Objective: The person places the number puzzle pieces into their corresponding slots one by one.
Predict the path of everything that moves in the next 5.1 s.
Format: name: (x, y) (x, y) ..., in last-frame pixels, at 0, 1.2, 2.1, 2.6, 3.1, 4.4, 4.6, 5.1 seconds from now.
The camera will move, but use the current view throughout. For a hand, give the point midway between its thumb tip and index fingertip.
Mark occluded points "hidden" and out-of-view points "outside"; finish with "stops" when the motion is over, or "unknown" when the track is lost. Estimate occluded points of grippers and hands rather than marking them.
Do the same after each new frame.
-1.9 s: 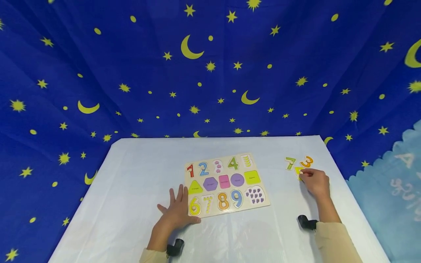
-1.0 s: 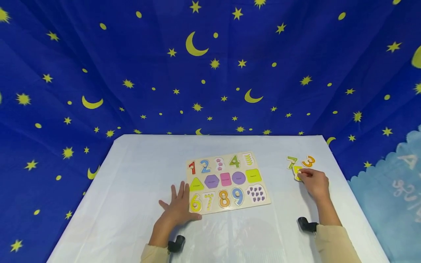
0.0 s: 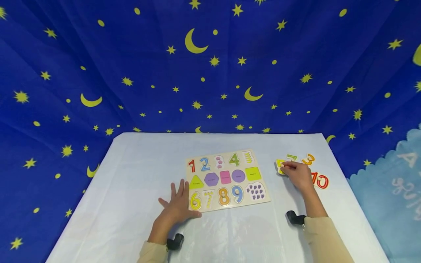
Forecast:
yellow number 5 puzzle piece: (282, 167) (257, 159) (247, 157) stops
right hand: (282, 166) (258, 158) (247, 156) (247, 157) (248, 157) (286, 157) (290, 158) (291, 159)

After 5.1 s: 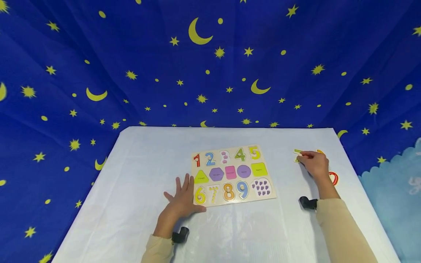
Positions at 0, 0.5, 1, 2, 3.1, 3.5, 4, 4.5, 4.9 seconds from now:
green number 7 puzzle piece: (299, 156) (298, 155) (292, 159) (275, 164) (250, 171) (242, 171) (229, 180) (224, 181) (219, 186)
right hand: (299, 155) (300, 155) (294, 157) (277, 162) (252, 169) (243, 170) (229, 179) (224, 182) (219, 186)

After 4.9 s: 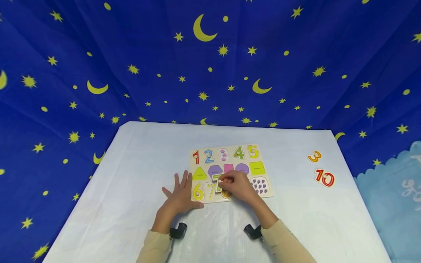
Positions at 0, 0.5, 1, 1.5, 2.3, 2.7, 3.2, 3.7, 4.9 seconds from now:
green number 7 puzzle piece: (218, 183) (213, 189) stops
right hand: (218, 183) (213, 188) (211, 189) (210, 190) (229, 186) (240, 184) (255, 182) (267, 180) (302, 183)

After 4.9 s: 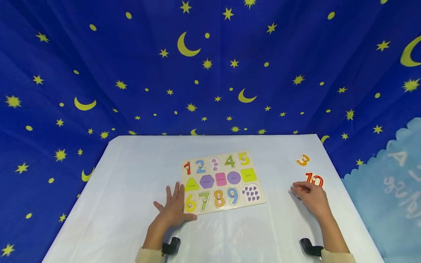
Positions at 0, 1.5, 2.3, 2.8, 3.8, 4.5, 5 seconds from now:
red number 10 puzzle piece: (314, 180) (312, 180) (311, 180) (304, 179) (290, 182) (284, 183) (280, 184)
right hand: (292, 186) (315, 181) (312, 179) (306, 178) (291, 180) (285, 181) (281, 183)

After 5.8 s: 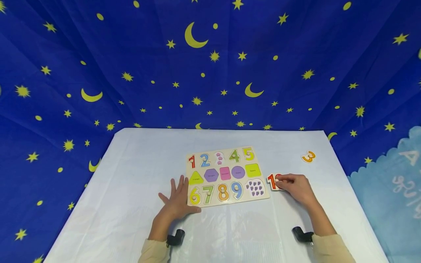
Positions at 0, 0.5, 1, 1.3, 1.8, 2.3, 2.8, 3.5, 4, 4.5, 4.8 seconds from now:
red number 10 puzzle piece: (276, 182) (271, 183) (265, 185) (262, 186) (257, 188) stops
right hand: (276, 181) (270, 181) (264, 184) (261, 185) (256, 187) (253, 188) (254, 187) (268, 178) (279, 173) (286, 169) (290, 168)

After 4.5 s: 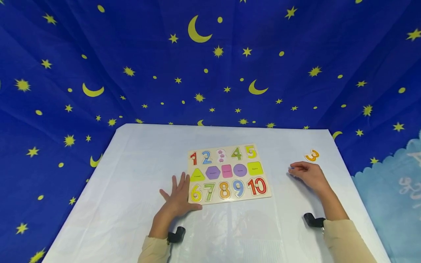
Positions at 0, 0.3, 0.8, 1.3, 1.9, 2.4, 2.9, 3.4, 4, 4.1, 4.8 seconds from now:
right hand: (289, 168) (293, 167) (301, 164) (305, 161) (310, 156) stops

